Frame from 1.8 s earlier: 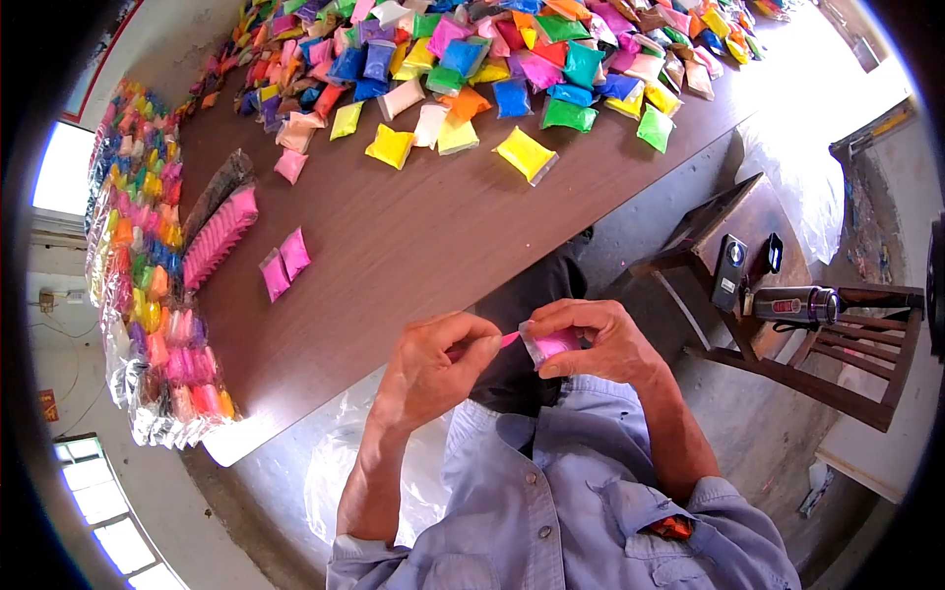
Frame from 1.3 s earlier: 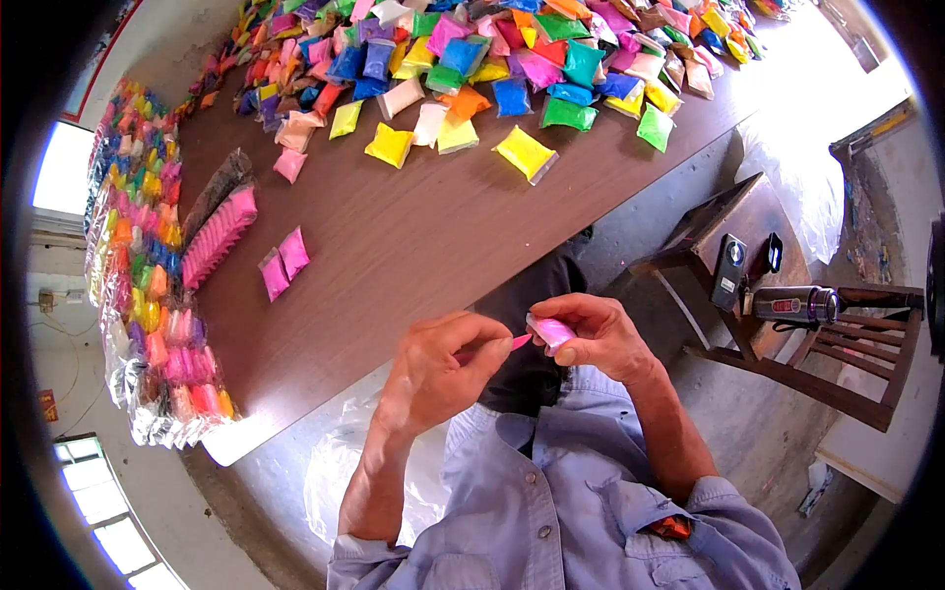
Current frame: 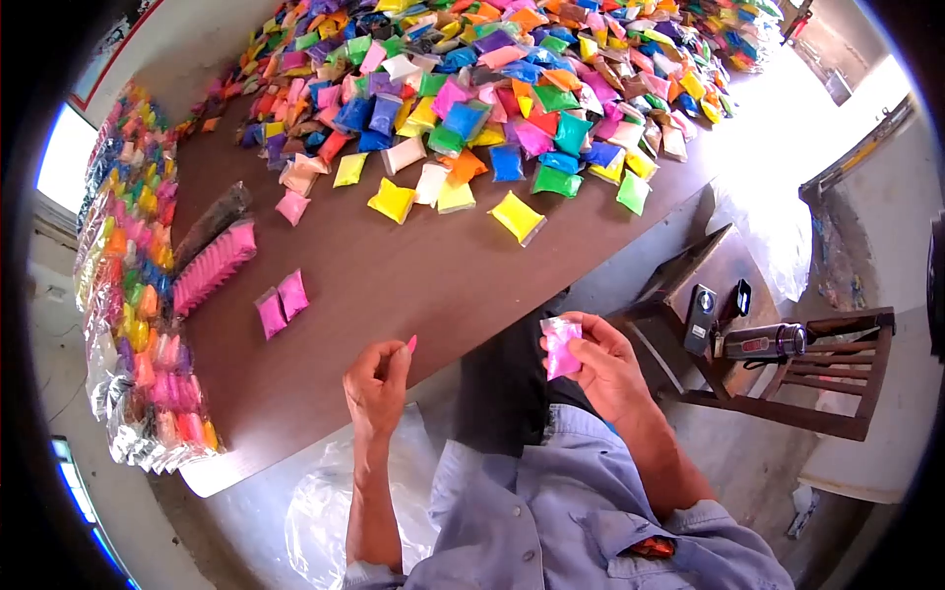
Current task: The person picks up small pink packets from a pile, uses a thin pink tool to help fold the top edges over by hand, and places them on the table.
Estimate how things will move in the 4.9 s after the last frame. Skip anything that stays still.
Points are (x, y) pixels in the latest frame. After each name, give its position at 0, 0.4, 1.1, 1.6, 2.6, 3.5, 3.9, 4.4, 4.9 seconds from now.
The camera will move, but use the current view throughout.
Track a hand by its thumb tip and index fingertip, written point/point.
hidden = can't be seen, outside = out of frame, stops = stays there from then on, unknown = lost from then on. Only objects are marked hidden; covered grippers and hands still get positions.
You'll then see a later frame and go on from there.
thin pink plastic tool: (412, 345) (397, 342) (368, 360) stops
small pink packet: (561, 348) (543, 360) (521, 379) (514, 356) (425, 376) (289, 372) (266, 328) (271, 314) (271, 316)
left hand: (401, 350)/(401, 351) (391, 349)/(387, 347) (500, 345)/(509, 359) (509, 364)/(505, 360) (400, 374)/(416, 381) (264, 364)/(284, 372) (244, 318)/(257, 323) (253, 303)/(258, 306) (251, 308)/(251, 307)
right hand: (574, 341)/(564, 321) (555, 355)/(551, 326) (533, 354)/(526, 350) (528, 355)/(516, 345) (465, 398)/(455, 365) (490, 361)/(482, 356) stops

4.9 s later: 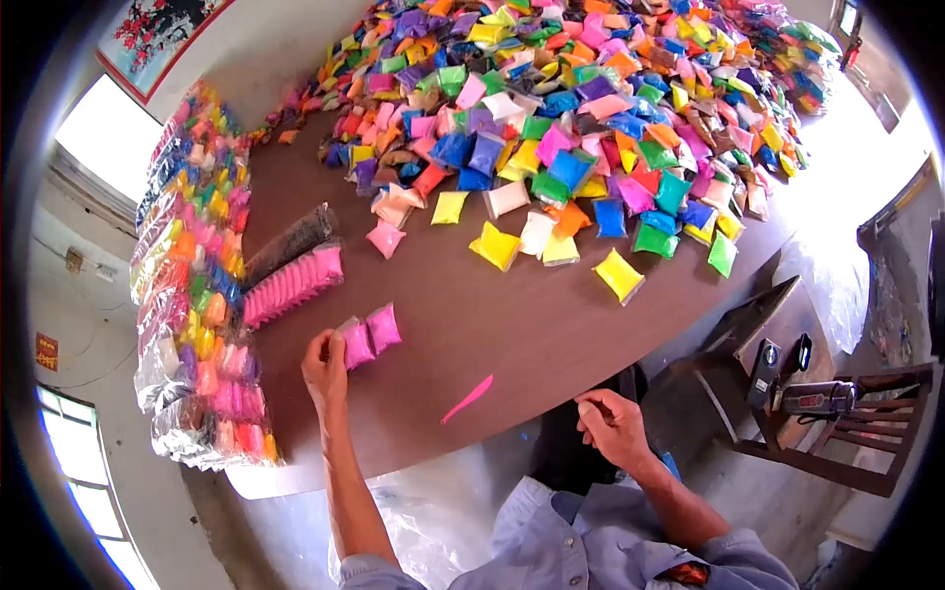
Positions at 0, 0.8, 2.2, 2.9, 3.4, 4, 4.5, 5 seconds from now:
small pink packet: (555, 145) (555, 145) (537, 167) (518, 364) (524, 361) (520, 372) (530, 394) (529, 408)
left hand: (335, 335)/(333, 332) (711, 440)/(719, 369) (526, 188)/(517, 193) (505, 384)/(505, 387) (508, 385)/(511, 385) (484, 372)/(508, 373) (511, 384)/(515, 386) (499, 381)/(507, 385)
right hand: (583, 406)/(577, 401) (733, 358)/(667, 330) (654, 270)/(653, 265) (551, 338)/(549, 336) (534, 340)/(532, 346) (530, 346)/(531, 351) (526, 368)/(524, 365) (524, 377)/(520, 369)

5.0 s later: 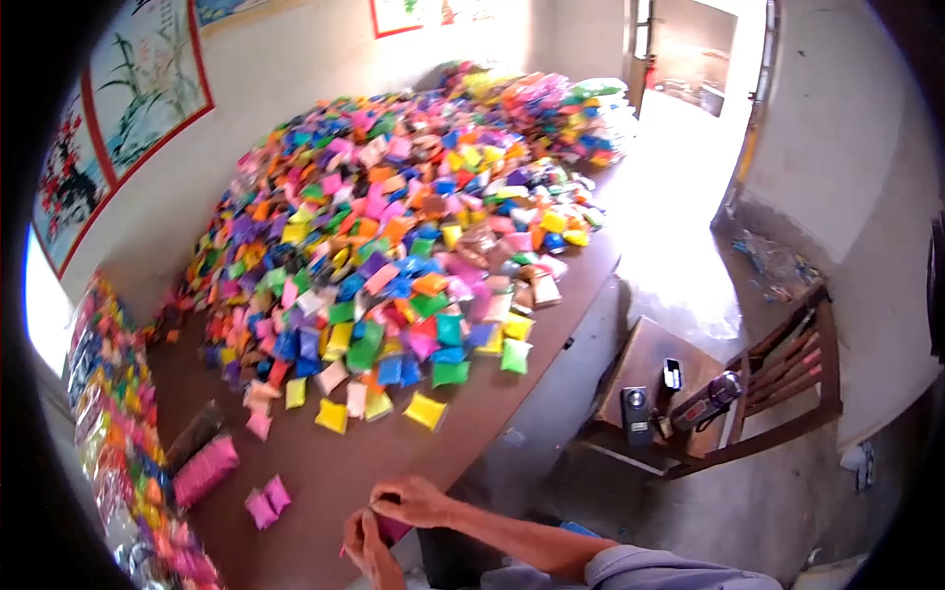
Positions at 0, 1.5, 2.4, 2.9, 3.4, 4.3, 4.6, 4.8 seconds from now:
small pink packet: (391, 527) (367, 506) (369, 496) (374, 490) (368, 498) (385, 523) stops
right hand: (376, 505)/(374, 500) (372, 496)/(368, 495) (371, 489)/(373, 488) (375, 485)/(380, 485) (372, 496)/(375, 495) stops

